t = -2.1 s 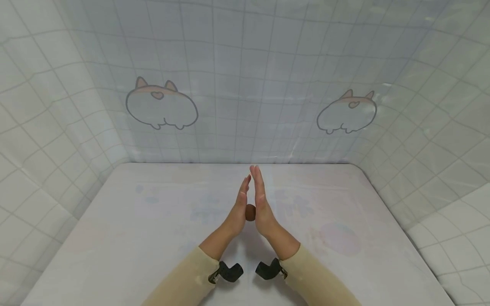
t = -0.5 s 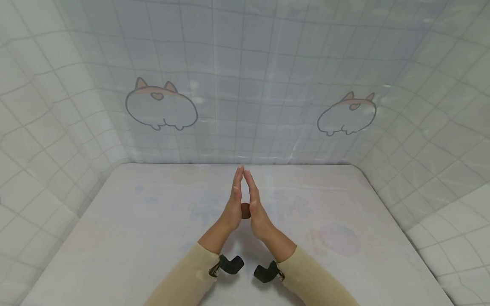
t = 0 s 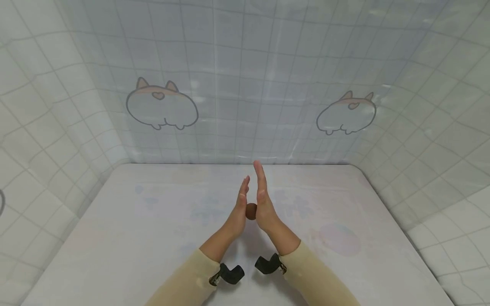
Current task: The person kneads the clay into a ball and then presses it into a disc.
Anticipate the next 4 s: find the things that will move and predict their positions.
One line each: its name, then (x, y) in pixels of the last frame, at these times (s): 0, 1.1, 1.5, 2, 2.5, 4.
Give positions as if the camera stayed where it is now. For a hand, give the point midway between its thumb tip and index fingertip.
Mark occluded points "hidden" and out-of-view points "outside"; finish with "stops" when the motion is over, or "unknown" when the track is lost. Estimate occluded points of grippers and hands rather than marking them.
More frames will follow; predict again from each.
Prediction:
left hand: (238, 184) (234, 173) (232, 169) (239, 177) (248, 185) (236, 175)
right hand: (254, 177) (247, 179) (247, 186) (254, 180) (263, 169) (249, 183)

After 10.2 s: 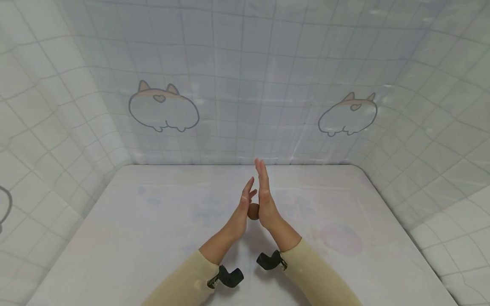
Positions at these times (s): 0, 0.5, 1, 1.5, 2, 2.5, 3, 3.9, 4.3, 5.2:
brown clay ball: (253, 211) (248, 210) (245, 209) (251, 213) (253, 216) (247, 216) (244, 216) (253, 207) (248, 205) (252, 209)
left hand: (241, 186) (232, 180) (228, 172) (239, 182) (241, 190) (232, 184) (231, 180) (240, 182) (232, 172) (238, 179)
right hand: (257, 175) (247, 184) (245, 190) (252, 185) (254, 182) (245, 188) (244, 193) (253, 175) (247, 181) (256, 185)

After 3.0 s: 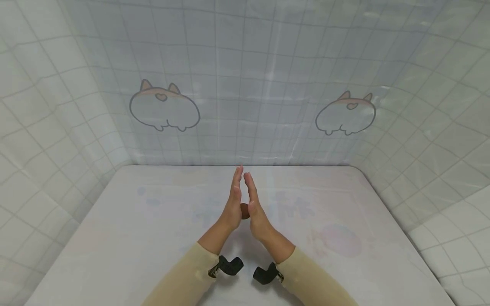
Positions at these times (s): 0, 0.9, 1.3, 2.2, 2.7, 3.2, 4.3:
brown clay ball: (245, 211) (253, 202) stops
left hand: (232, 176) (240, 177) (232, 168) (239, 175) (242, 181) (235, 176) (239, 177)
right hand: (244, 188) (253, 171) (247, 177) (256, 179) (255, 170) (249, 174) (249, 172)

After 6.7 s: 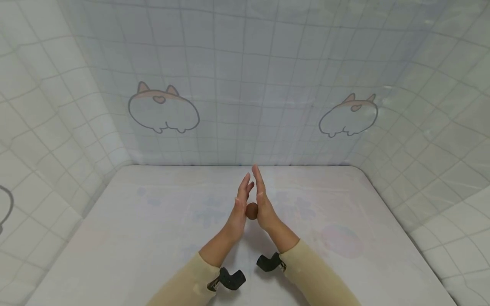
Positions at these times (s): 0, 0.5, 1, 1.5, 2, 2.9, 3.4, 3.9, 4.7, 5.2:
left hand: (235, 185) (223, 175) (234, 180) (238, 181) (230, 175) (241, 184) (239, 187) (231, 178) (242, 183) (236, 185)
right hand: (252, 180) (243, 193) (248, 190) (250, 179) (246, 188) (252, 181) (252, 178) (244, 189) (253, 184) (249, 178)

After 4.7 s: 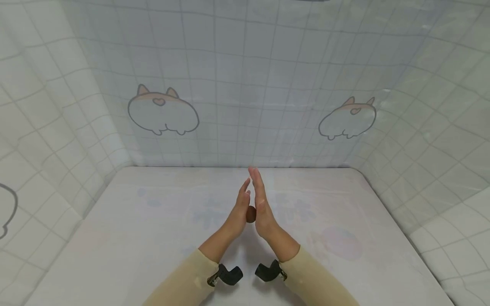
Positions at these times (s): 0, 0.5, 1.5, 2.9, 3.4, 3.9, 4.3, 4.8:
brown clay ball: (251, 214) (249, 212) (243, 212) (245, 214) (244, 215) (249, 215) (247, 213) (241, 211)
left hand: (241, 185) (235, 186) (228, 179) (232, 182) (229, 179) (240, 187) (232, 185) (223, 176)
right hand: (252, 184) (248, 179) (241, 191) (243, 190) (247, 194) (250, 181) (245, 180) (239, 191)

